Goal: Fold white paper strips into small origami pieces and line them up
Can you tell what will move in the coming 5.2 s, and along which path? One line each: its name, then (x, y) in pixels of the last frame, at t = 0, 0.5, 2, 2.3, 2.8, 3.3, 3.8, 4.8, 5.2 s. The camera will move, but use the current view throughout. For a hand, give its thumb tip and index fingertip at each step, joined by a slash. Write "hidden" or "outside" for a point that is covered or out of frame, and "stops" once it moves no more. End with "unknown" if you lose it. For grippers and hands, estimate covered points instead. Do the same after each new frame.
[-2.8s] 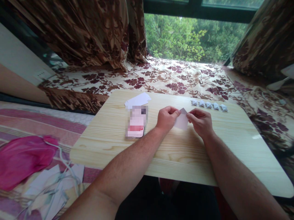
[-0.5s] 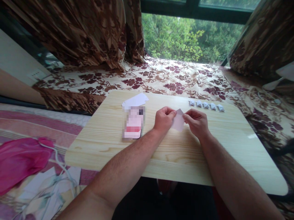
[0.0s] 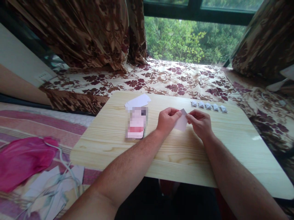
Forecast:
left hand: (183, 112)/(181, 113) (181, 112)/(179, 115) (181, 113)/(179, 115) (182, 113)/(180, 114) (181, 114)/(179, 114) (180, 113)/(181, 112) (180, 113)/(181, 112) (182, 115)/(182, 115) (178, 110)/(176, 109)

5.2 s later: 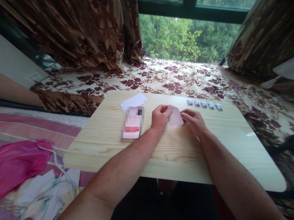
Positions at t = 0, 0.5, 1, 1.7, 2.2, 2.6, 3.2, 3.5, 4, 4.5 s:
white folded paper strip: (175, 117) (175, 114) (179, 106) (181, 110) (181, 115) (180, 117) (179, 117) (180, 116) (181, 117) (182, 113)
left hand: (173, 109)/(171, 108) (173, 110)/(170, 105) (176, 111)/(170, 107) (178, 110)/(177, 111) (178, 111)/(177, 116) (176, 110)/(176, 115) (175, 108)/(176, 113) (182, 114)/(181, 108) (183, 116)/(180, 105) (184, 118)/(180, 112)
right hand: (180, 114)/(179, 117) (181, 115)/(182, 117) (183, 111)/(185, 112) (186, 109)/(186, 111) (185, 109)/(183, 109) (182, 112)/(180, 109) (181, 116)/(178, 112) (183, 114)/(180, 110) (182, 112)/(182, 113) (185, 109)/(185, 111)

